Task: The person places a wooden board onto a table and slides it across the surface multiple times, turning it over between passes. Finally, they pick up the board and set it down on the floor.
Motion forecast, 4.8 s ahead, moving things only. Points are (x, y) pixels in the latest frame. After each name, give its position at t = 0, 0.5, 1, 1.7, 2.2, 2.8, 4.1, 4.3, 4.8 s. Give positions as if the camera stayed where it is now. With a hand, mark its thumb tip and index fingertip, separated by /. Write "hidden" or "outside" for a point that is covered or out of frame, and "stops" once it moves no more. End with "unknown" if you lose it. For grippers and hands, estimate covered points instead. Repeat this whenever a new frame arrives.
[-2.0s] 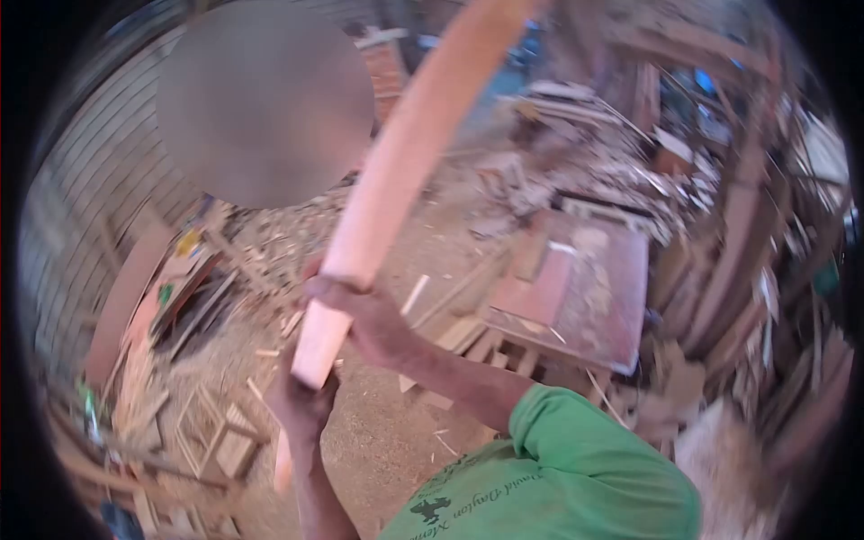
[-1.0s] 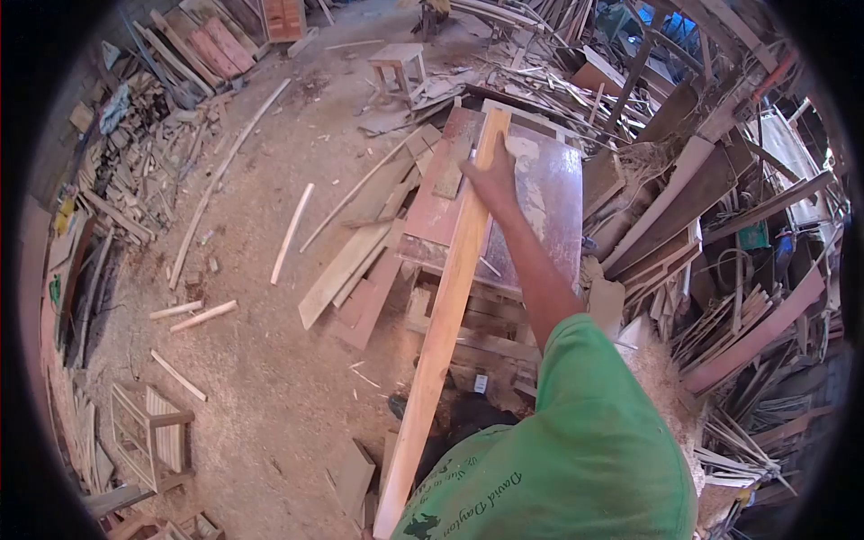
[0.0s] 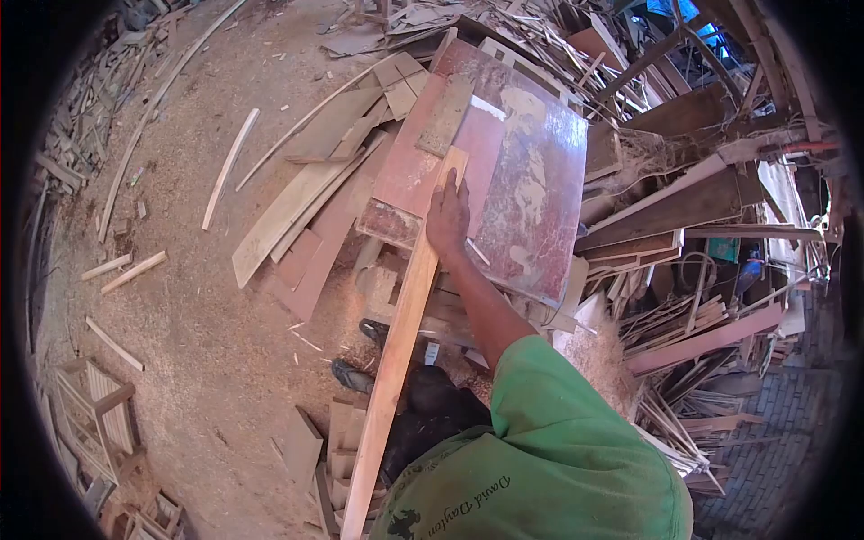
long pale wooden board: (404, 331) (405, 313) (410, 300) (413, 268) (422, 230) (429, 222) (428, 211) (429, 206) (437, 209)
left hand: (342, 537)/(326, 530) (342, 535)/(326, 525) (348, 524)/(330, 515) (355, 484)/(338, 477) (369, 431)/(349, 445) (374, 389)/(358, 415) (394, 327)/(370, 357) (399, 317)/(375, 347) (413, 269)/(392, 299)
right hand: (438, 190)/(456, 169) (441, 180)/(455, 160) (447, 158)/(460, 142) (464, 114)/(473, 103) (475, 84)/(482, 79) (487, 67)/(491, 63) (473, 94)/(478, 86) (475, 86)/(479, 80) (485, 67)/(489, 63)

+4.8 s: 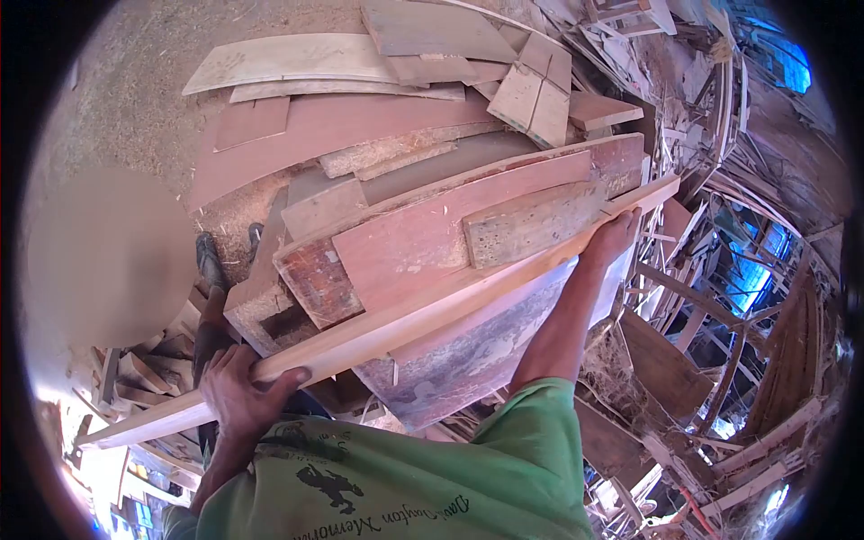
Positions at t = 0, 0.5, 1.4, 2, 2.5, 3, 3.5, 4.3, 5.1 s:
long pale wooden board: (398, 320) (380, 322) (378, 336) (399, 322) (414, 315) (404, 315) (388, 330) (400, 322) (444, 303)
left hand: (303, 373)/(256, 376) (322, 377)/(271, 371) (188, 423)/(159, 400) (213, 408)/(187, 394) (254, 397)/(221, 384) (284, 388)/(247, 376) (283, 401)/(241, 367) (213, 413)/(182, 388) (300, 384)/(257, 368)
right hand: (630, 214)/(635, 207) (602, 224)/(614, 215) (562, 254)/(582, 244) (602, 229)/(614, 220) (628, 214)/(633, 206) (640, 204)/(646, 202) (545, 257)/(571, 248) (577, 245)/(592, 235) (632, 213)/(638, 208)

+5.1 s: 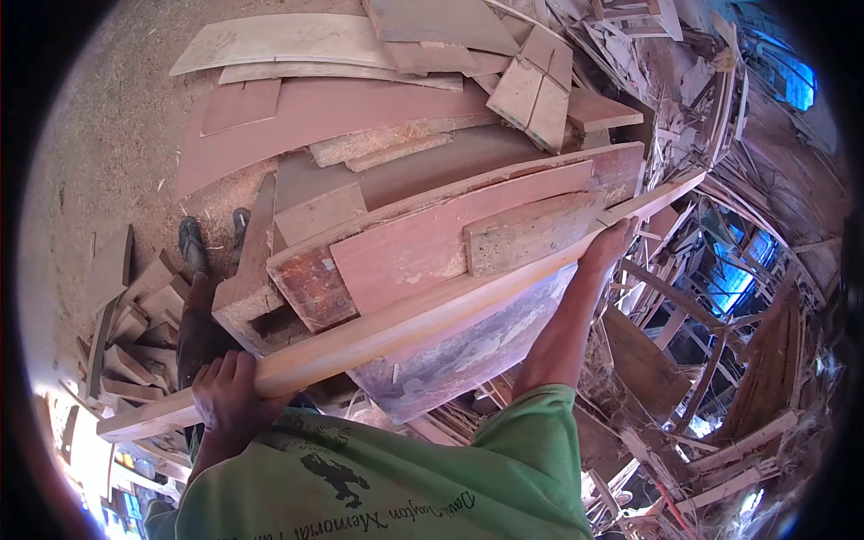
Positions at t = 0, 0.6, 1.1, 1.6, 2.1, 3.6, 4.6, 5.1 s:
long pale wooden board: (439, 308) (421, 322) (426, 325) (445, 309) (479, 291) (516, 291) (547, 269) (570, 299)
left hand: (293, 388)/(250, 374) (319, 394)/(272, 364) (184, 424)/(151, 396) (208, 407)/(185, 393) (287, 390)/(247, 376) (264, 403)/(256, 369) (370, 372)/(377, 325) (337, 393)/(352, 361)
right hand: (627, 222)/(632, 216) (549, 265)/(570, 257) (554, 266)/(574, 255) (598, 240)/(607, 231) (635, 215)/(639, 210) (569, 256)/(582, 244) (603, 217)/(617, 213) (513, 285)/(539, 273)

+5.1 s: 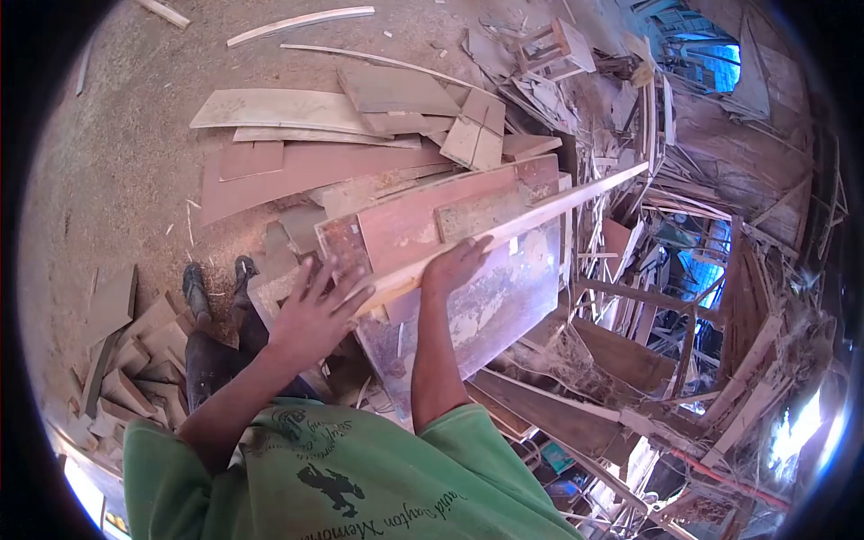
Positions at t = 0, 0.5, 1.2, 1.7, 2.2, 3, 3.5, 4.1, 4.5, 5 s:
long pale wooden board: (506, 231) (516, 212) (542, 200) (562, 209) (552, 207) (551, 204) (556, 210) (573, 206) (595, 200) (595, 211)
left hand: (359, 323)/(372, 284) (384, 305)/(397, 267) (443, 276)/(450, 233) (447, 274)/(457, 233) (413, 291)/(428, 261) (380, 208)/(377, 175) (370, 191)/(358, 193) (371, 191)/(358, 199) (370, 192)/(357, 188) (213, 260)/(205, 242)
right hand: (471, 240)/(489, 238) (495, 229)/(507, 228) (534, 213)/(536, 211) (492, 228)/(507, 231) (496, 225)/(512, 228) (494, 228)/(509, 232) (513, 220)/(527, 227) (544, 211)/(551, 219) (544, 201)/(560, 213) (555, 224)/(565, 224)

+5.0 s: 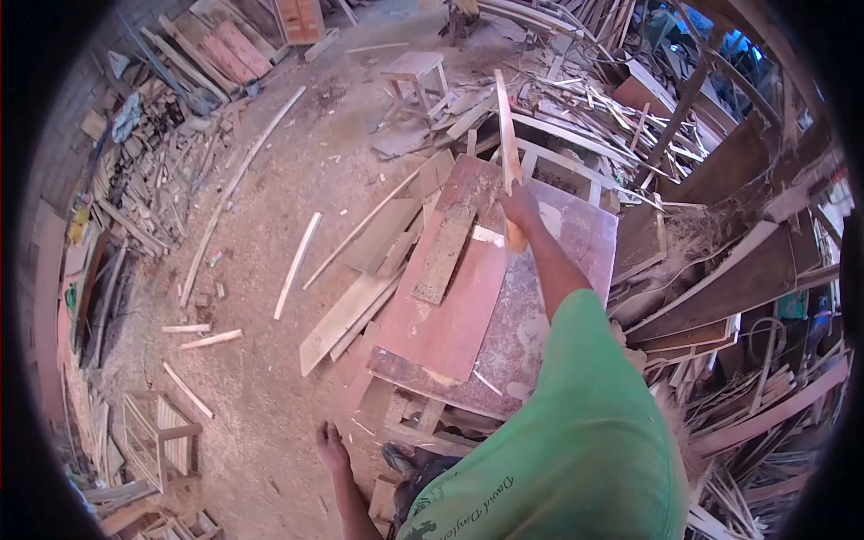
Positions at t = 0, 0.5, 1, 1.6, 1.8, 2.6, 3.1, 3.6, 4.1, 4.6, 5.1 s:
long pale wooden board: (509, 146) (530, 214) (540, 343) (498, 404) (501, 408) (497, 383) (476, 409) (433, 420) (322, 423) (268, 410) (240, 328)
left hand: (331, 426)/(326, 421) (348, 468)/(348, 457) (430, 519)/(427, 498) (438, 515)/(462, 511) (434, 524)/(445, 516) outside outside outside outside outside (289, 458)/(283, 458)
right hand: (500, 194)/(514, 179) (549, 298)/(547, 286) (546, 407)/(514, 396) (476, 485)/(453, 471) (464, 498)/(447, 484) (504, 352)/(484, 352) (488, 365)/(471, 368) (432, 451)/(427, 440) (352, 469)/(355, 468) (316, 467)/(324, 466) (259, 400)/(263, 402)

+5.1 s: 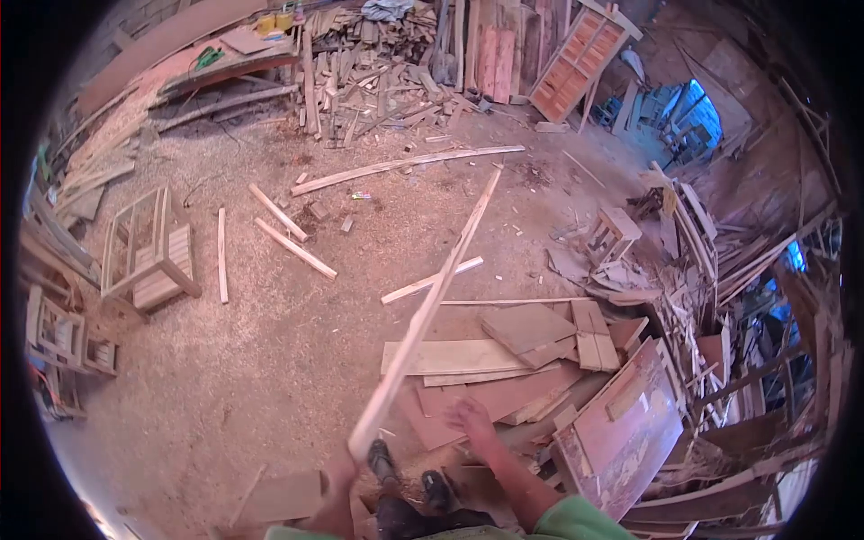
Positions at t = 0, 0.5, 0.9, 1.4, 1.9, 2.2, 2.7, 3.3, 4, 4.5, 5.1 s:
long pale wooden board: (429, 308) (362, 239) stops
long wooden board with a knot: outside outside outside outside outside hidden outside outside outside (555, 535) (522, 516)
left hand: (369, 452)/(347, 443) (284, 309)/(263, 297) (403, 524)/(392, 522) outside outside outside outside outside outside outside outside
right hand: (457, 402)/(453, 405) (474, 505)/(471, 511) (480, 504)/(480, 509) (483, 524)/(483, 524) (481, 532)/(482, 526) outside outside outside (662, 495)/(651, 479) (657, 478)/(670, 477) (602, 461)/(625, 456)

